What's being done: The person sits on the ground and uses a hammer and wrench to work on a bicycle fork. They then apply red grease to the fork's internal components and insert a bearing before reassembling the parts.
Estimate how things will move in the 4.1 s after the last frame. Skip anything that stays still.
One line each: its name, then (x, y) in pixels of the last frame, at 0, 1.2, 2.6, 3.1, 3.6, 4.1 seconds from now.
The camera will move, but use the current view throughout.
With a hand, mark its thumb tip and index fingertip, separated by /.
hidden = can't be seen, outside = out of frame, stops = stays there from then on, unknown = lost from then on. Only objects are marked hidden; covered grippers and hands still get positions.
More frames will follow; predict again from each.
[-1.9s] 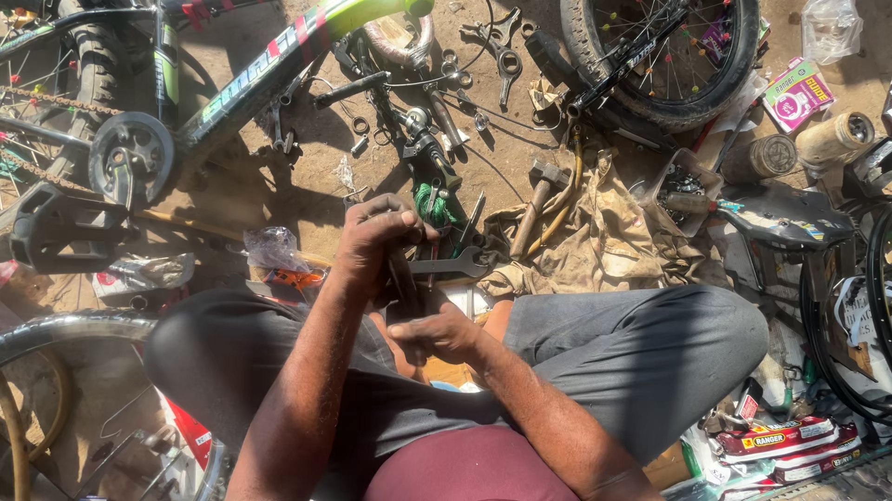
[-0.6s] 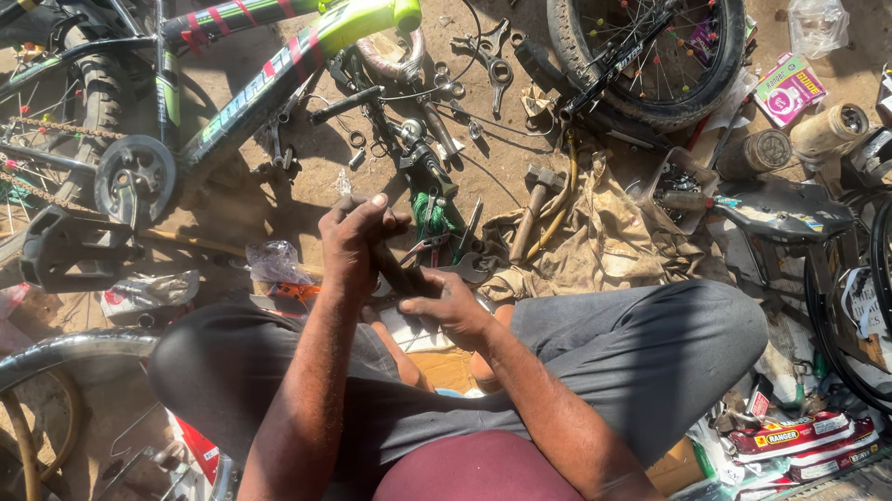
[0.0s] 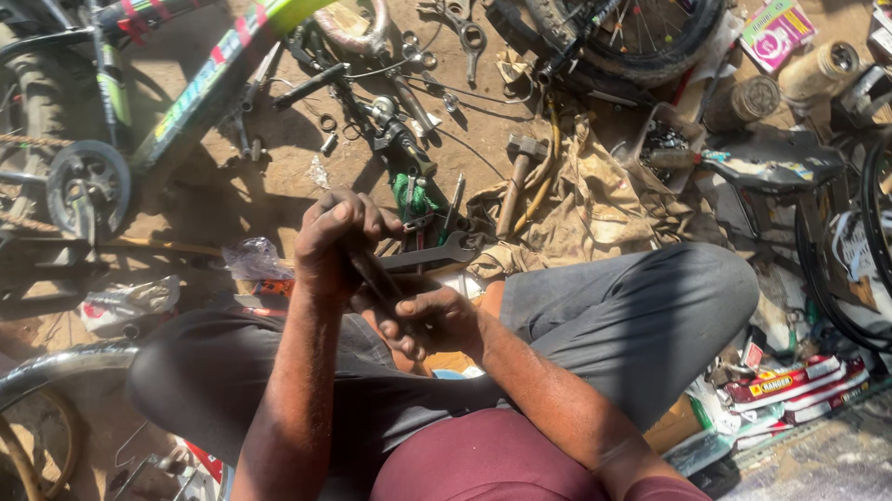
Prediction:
dark metal shaft: (372, 276) (380, 280) (393, 289) (385, 300) (402, 273) (397, 286)
left hand: (341, 208)/(351, 222) (371, 208)/(371, 218) (401, 234)/(402, 240) (389, 251)/(396, 256) (432, 244)/(419, 219) (410, 249)/(407, 246)
right hand: (405, 306)/(368, 306) (387, 347)/(361, 340) (375, 349)/(371, 344) (374, 363)/(360, 360) (391, 281)/(387, 279) (383, 346)/(395, 340)

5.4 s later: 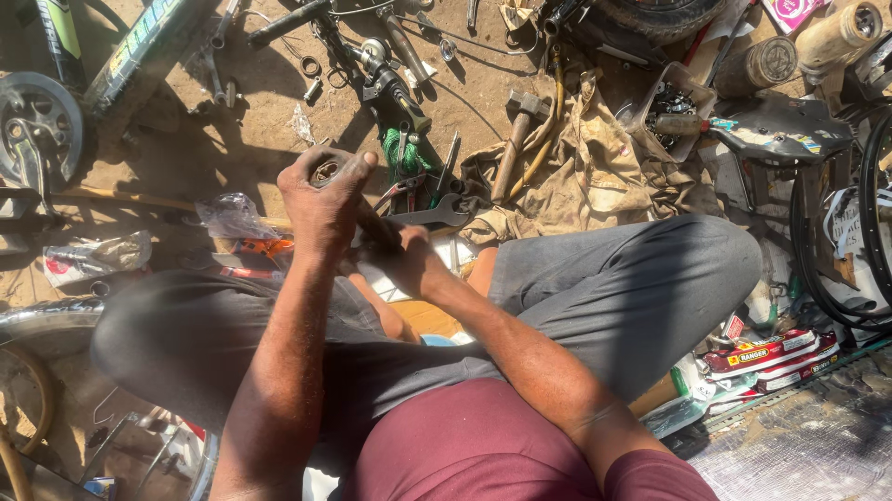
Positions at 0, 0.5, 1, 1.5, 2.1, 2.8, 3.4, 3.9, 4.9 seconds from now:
dark metal shaft: (369, 223) (358, 242) (366, 243) (363, 250) (361, 220) (359, 210) (345, 211) (347, 213) (234, 152)
round metal bearing cup: (328, 171) (326, 166) (338, 166) (337, 175) (324, 172) (303, 158) (295, 157) (292, 157) (294, 149)
left hand: (369, 157)/(358, 166) (359, 168)/(361, 165) (367, 175)/(375, 173) (368, 181)/(374, 177) (373, 169)/(362, 166) (336, 134)/(335, 149) (330, 135)/(327, 145) (322, 132)/(324, 142) (237, 131)/(312, 112)
right hand: (359, 251)/(359, 230) (356, 309)/(337, 295) (375, 307)/(352, 299) (359, 325)/(337, 315) (364, 268)/(363, 237) (365, 252)/(385, 225) (383, 258)/(354, 230) (372, 262)/(369, 231) (381, 222)/(378, 198)

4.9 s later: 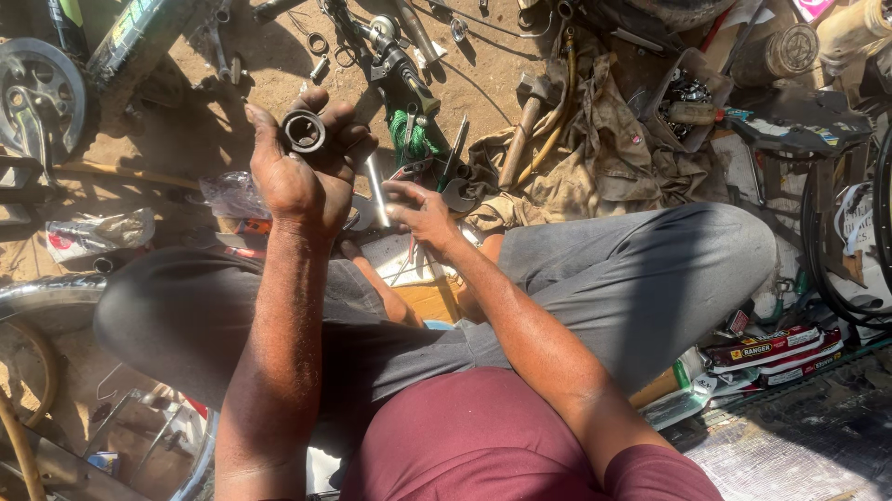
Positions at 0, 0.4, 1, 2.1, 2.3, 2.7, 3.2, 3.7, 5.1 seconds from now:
bicycle fork wrapped in pink plastic: (415, 28) (415, 28) (415, 28) (415, 28) (415, 28) (415, 28) (415, 28) outside (541, 48)
dark metal shaft: (241, 140) (192, 113) stops
round metal bearing cup: (302, 132) (332, 137) (391, 160) (393, 162) (415, 180) (433, 159) hidden hidden hidden
left hand: (245, 112)/(322, 95) (275, 108)/(364, 102) (350, 125)/(414, 127) (337, 124)/(419, 130) (390, 140)/(436, 155) (445, 165)/(414, 132) (446, 178)/(435, 153) (443, 177)/(437, 152) (436, 164)/(426, 150)
right hand: (388, 210)/(385, 186) (388, 205)/(384, 190) (401, 207)/(408, 136) (413, 197)/(421, 172) (400, 195)/(410, 149) (436, 154)/(444, 140) (469, 62)/(489, 49) (426, 35)/(429, 25) outside

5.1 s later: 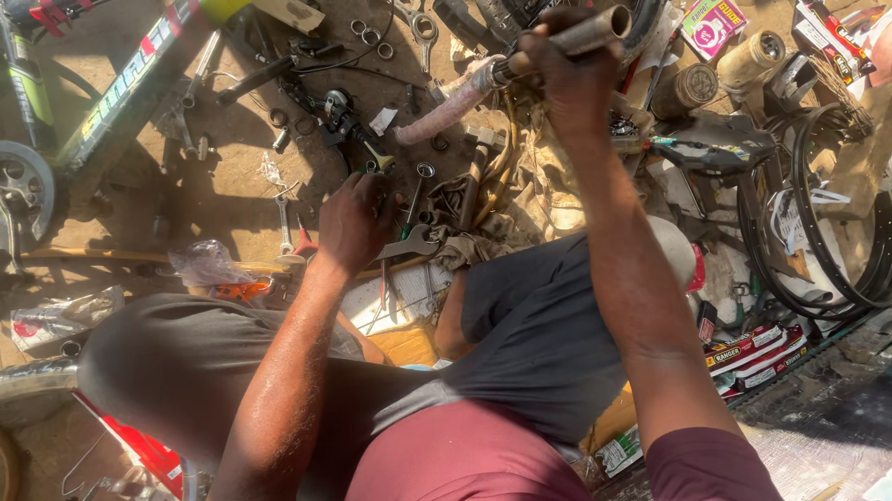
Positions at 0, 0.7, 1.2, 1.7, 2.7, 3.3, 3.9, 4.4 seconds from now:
bicycle fork wrapped in pink plastic: (477, 89) (438, 168) (392, 197) (373, 185) (390, 192) (384, 201) (294, 184) (262, 174)
large flat open-ended wrench: (401, 246) (401, 246) (401, 246) (401, 246) (401, 246) (401, 246) (401, 246) (368, 236)
left hand: (398, 199)/(387, 187) (417, 205)/(404, 180) (372, 189)/(394, 210) (390, 197)/(389, 203) (378, 190)/(369, 177) (363, 201)/(364, 201) (309, 189)/(282, 154) (275, 167)/(235, 140)
right hand: (526, 43)/(541, 29) (423, 72)/(430, 104) (381, 141)/(377, 91) (386, 134)/(381, 108) (395, 174)/(399, 158) (403, 187)/(400, 156) (391, 153)/(393, 125) (424, 218)/(416, 202)

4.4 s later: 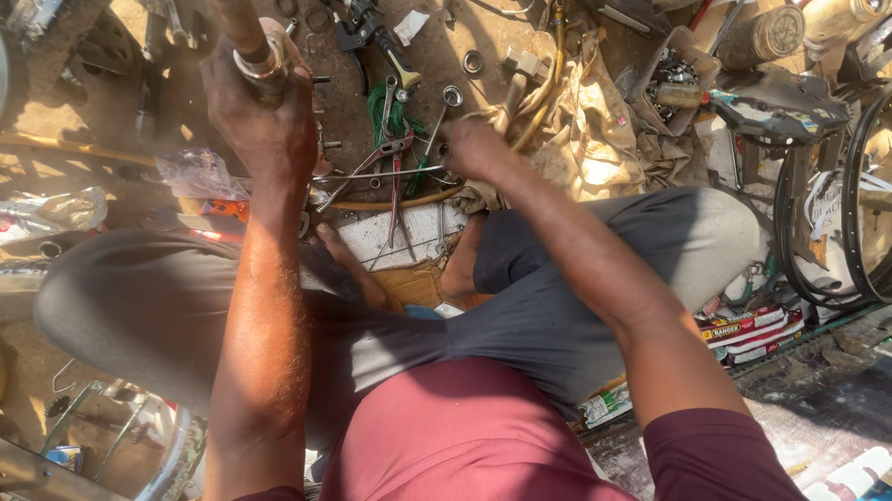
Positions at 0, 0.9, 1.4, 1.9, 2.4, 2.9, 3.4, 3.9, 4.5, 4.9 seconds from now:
bicycle fork wrapped in pink plastic: (279, 84) (331, 85) (364, 61) (372, 63) (368, 54) (391, 73) (402, 71) (414, 71) (407, 66) (420, 60)
large flat open-ended wrench: (390, 173) (439, 139) (486, 38) outside (399, 19) (489, 59) (559, 22) (567, 37) (596, 26) (653, 40)
left hand: (296, 75)/(251, 34) (364, 50)/(293, 18) (395, 55)/outside (398, 75)/(355, 17) (383, 67)/(348, 21) (391, 62)/(363, 19) (410, 66)/(377, 25) (415, 74)/(390, 28) (425, 81)/(412, 44) (437, 79)/(422, 42)
right hand: (452, 161)/(445, 142) (474, 160)/(472, 135) (507, 79)/(501, 65) (469, 34)/(450, 3) (457, 50)/(438, 15) (498, 87)/(490, 38) (549, 67)/(553, 58) (506, 125)/(506, 80) (580, 49)/(602, 3) (617, 30)/(619, 20)

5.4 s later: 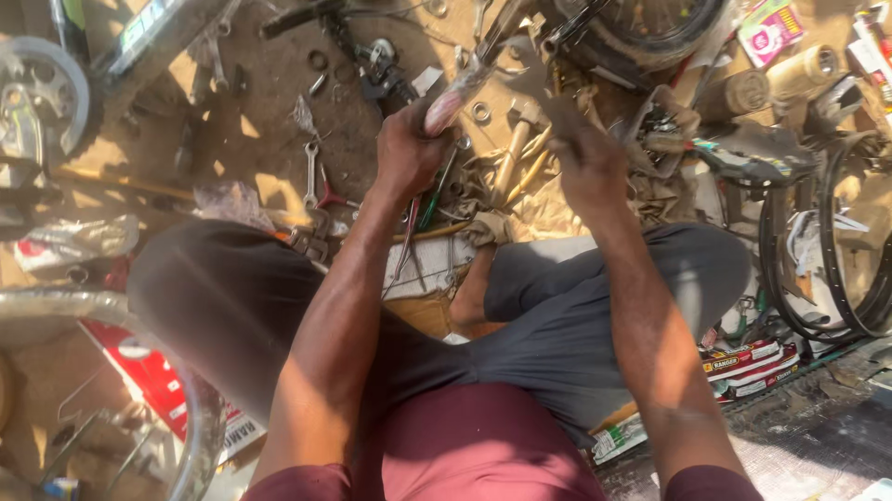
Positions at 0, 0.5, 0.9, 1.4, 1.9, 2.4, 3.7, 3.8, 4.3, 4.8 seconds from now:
bicycle fork wrapped in pink plastic: (443, 111) (454, 111) (464, 139) (459, 151) (459, 155) (434, 132) (452, 103) (457, 81) (449, 34) (430, 28)
large flat open-ended wrench: (555, 109) (647, 90) (606, 104) (669, 101) (603, 117) (627, 114) hidden hidden hidden hidden
left hand: (458, 126)/(447, 102) (450, 131)/(440, 111) (459, 162)/(458, 132) (450, 183)/(450, 147) (450, 189)/(451, 155) (446, 160)/(424, 150) (450, 42)/(441, 24) (450, 33)/(445, 15) outside outside
right hand: (560, 134)/(570, 97) (630, 105)/(648, 70) (602, 121)/(595, 124) (654, 97)/(655, 92) (567, 155)/(580, 126) (596, 125)/(601, 133) (437, 161)/(440, 114) (442, 141)/(441, 102) (418, 94)/(436, 62) (395, 87)/(418, 46)

